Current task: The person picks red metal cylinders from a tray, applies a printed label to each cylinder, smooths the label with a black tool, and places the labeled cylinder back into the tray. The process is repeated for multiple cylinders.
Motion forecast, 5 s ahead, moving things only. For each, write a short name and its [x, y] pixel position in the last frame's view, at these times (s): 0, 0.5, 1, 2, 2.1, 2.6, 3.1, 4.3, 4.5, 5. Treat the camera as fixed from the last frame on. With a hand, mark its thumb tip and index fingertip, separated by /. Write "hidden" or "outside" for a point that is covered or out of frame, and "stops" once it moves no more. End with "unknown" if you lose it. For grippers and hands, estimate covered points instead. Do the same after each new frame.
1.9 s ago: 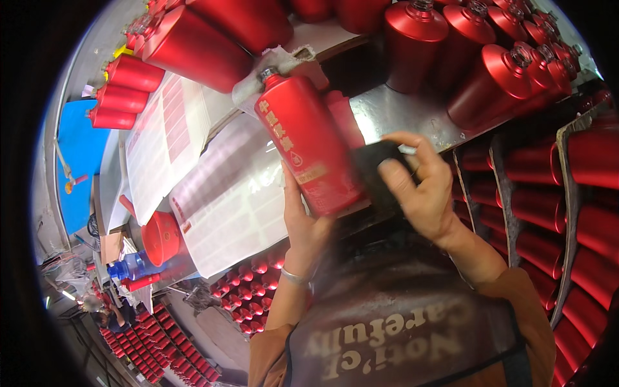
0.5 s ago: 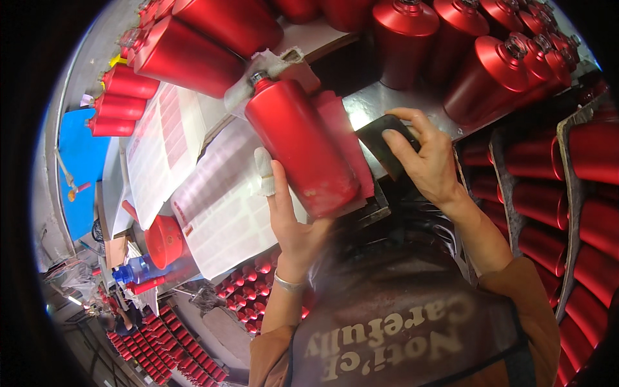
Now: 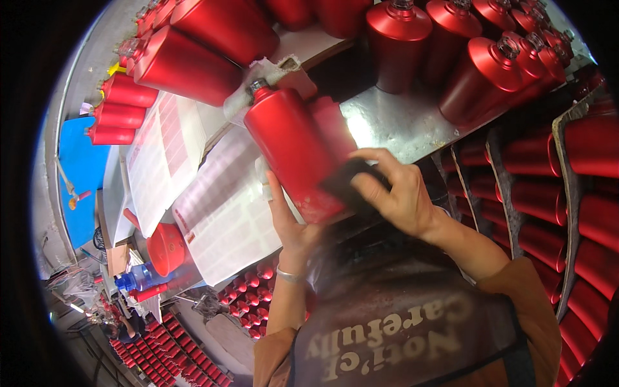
black smoothing scraper: [354, 186] [381, 157] [375, 169] [365, 169] [345, 191] [378, 216] [355, 191] [315, 168] [336, 174] [374, 186]
left hand: [339, 210]/[265, 169] [337, 206]/[277, 165] [334, 206]/[270, 173] [318, 209]/[300, 185] [318, 210]/[300, 185] [316, 210]/[301, 184] [319, 209]/[290, 175] [316, 212]/[281, 168] [321, 211]/[279, 169] [305, 178]/[265, 151]
right hand: [360, 177]/[358, 153] [389, 146]/[388, 132] [383, 160]/[382, 139] [372, 166]/[368, 147] [354, 180]/[349, 156] [378, 210]/[371, 197] [374, 206]/[364, 196] [332, 174]/[306, 158] [333, 238]/[311, 243] [355, 149]/[344, 135]

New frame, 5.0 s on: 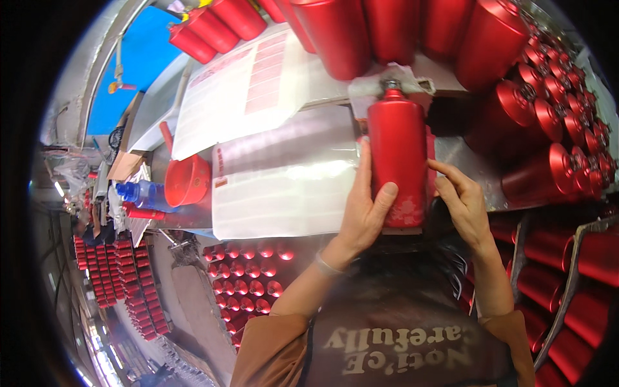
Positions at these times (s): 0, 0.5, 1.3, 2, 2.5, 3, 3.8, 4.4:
black smoothing scraper: [437, 218] [466, 212] [467, 216] [440, 217] [432, 212] [430, 207] [432, 203] [429, 174]
clear label with small printed text: hidden [242, 85] [354, 112] [405, 148] [403, 145] stops
left hand: [396, 184]/[362, 142] [288, 116]/[264, 98] [341, 131]/[342, 115] [383, 155]/[363, 123] [395, 167]/[364, 121] [400, 148]/[370, 112] unknown
right hand: [438, 181]/[431, 165] [474, 174]/[462, 171] [473, 177]/[460, 177] [427, 172]/[427, 150] [415, 169]/[425, 144] [411, 167]/[422, 138] [417, 160]/[421, 137] [410, 120]/[418, 115]

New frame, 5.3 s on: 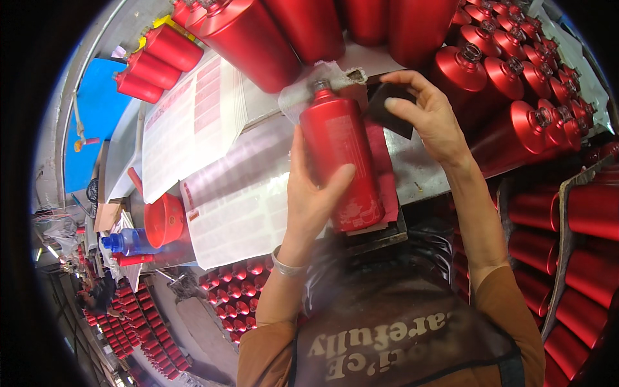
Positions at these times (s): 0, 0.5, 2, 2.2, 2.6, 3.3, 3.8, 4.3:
red metal bottle: [341, 161] [342, 162] [336, 156] [341, 163] [339, 178] [269, 294] [287, 283] hidden
black smoothing scraper: [390, 109] [360, 114] hidden [358, 98] [418, 210] [392, 120] [409, 137] [491, 124]
clear label with small printed text: [343, 143] [343, 143] [343, 143] [343, 143] [346, 167] hidden hidden hidden
left hand: [350, 165]/[300, 126] [331, 164]/[295, 132] [269, 144]/[269, 124] [299, 100]/[301, 88] [315, 90]/[305, 98] [249, 290]/[247, 294] [286, 280]/[288, 285] [254, 285]/[258, 286]
right hand: [385, 101]/[378, 89] [359, 129]/[343, 115] [341, 166]/[333, 155] [353, 125]/[350, 106] [423, 206]/[422, 194] [409, 110]/[401, 95] [417, 125]/[409, 116] [493, 91]/[479, 79]

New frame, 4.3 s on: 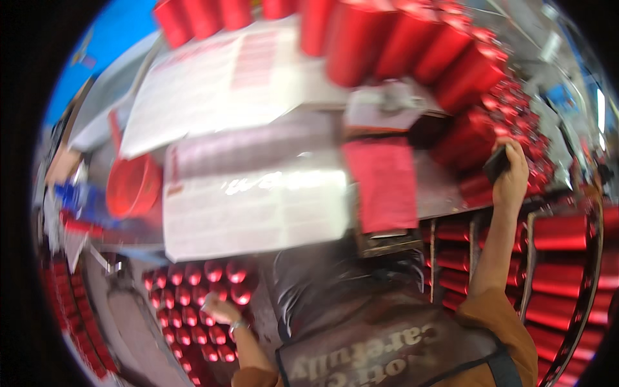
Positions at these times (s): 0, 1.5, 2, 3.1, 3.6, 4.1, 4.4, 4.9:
red metal bottle: [464, 140] [381, 167] [385, 169] [393, 167] stops
black smoothing scraper: [496, 164] hidden hidden [427, 212] [432, 219] [439, 216] [438, 211] [438, 207]
clear label with gold characters: [174, 174] [174, 174] [174, 174] [180, 179] [242, 199] [246, 227] [337, 115] [412, 154]
left hand: [211, 291]/[214, 293] [394, 179]/[359, 144] [397, 191]/[368, 146] [212, 203]/[189, 193] [279, 249]/[254, 221] [251, 244]/[252, 244] [328, 138]/[327, 139] [401, 197]/[397, 184]
right hand: [503, 143]/[495, 133] [411, 192]/[405, 172] [412, 194]/[407, 171] [424, 176]/[413, 171] [428, 179]/[419, 174] [436, 183]/[427, 178] [437, 179]/[427, 174] [434, 175]/[424, 167]

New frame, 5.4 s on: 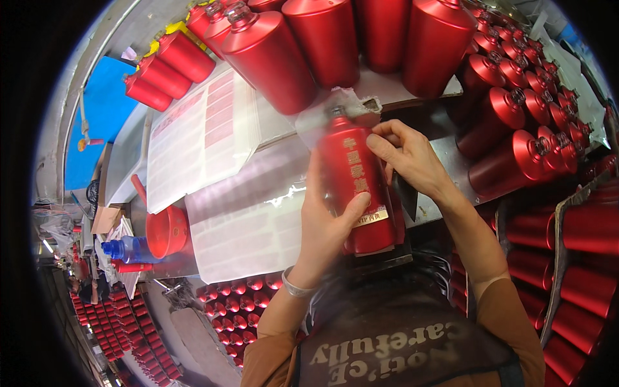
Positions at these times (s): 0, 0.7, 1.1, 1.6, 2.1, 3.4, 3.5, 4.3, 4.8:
black smoothing scraper: [406, 196] [399, 197] [397, 196] [395, 196] [411, 235] [414, 243] stops
left hand: [365, 195]/[318, 150] [366, 197]/[318, 152] [367, 197]/[318, 154] [364, 196]/[318, 154] [359, 214]/[327, 168] [349, 208]/[324, 171] [349, 208]/[323, 171] [355, 208]/[324, 170] [357, 210]/[324, 169]
right hand: [369, 139]/[372, 132] [354, 145]/[368, 125] [352, 145]/[367, 128] [353, 144]/[369, 129] [381, 197]/[386, 161] [380, 201]/[382, 173] [380, 201]/[382, 173] [370, 209]/[379, 165] [371, 210]/[379, 166]

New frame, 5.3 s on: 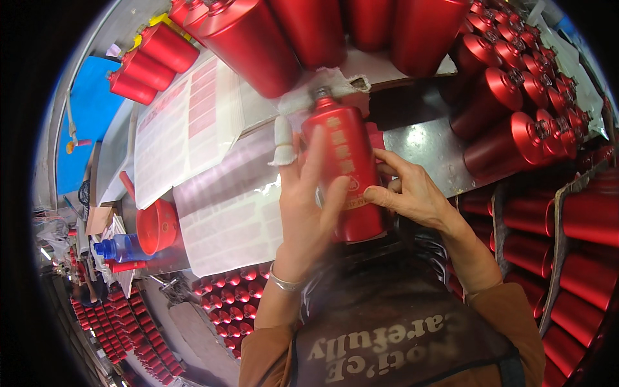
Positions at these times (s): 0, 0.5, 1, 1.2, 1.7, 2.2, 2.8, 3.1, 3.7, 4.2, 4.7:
black smoothing scraper: [406, 230] [407, 229] [424, 170] [415, 165] [412, 163] [348, 75] [352, 99] [354, 111] [358, 135] [401, 172] hidden
left hand: [338, 179]/[315, 129] [346, 167]/[336, 123] [340, 190]/[302, 149] [354, 193]/[304, 146] [355, 193]/[305, 142] [358, 192]/[306, 139] [280, 190]/[266, 165] [277, 189]/[267, 170] [327, 187]/[310, 158] [330, 186]/[316, 152] [309, 183]/[316, 157]
right hand: [365, 193]/[372, 149] [362, 193]/[371, 149] [439, 136]/[418, 141] [425, 151]/[416, 142] [416, 154]/[408, 133] [350, 71]/[328, 49] [343, 205]/[338, 197] [349, 262]/[349, 254] [382, 143]/[376, 125] [406, 161]/[406, 143] [354, 254]/[350, 245]

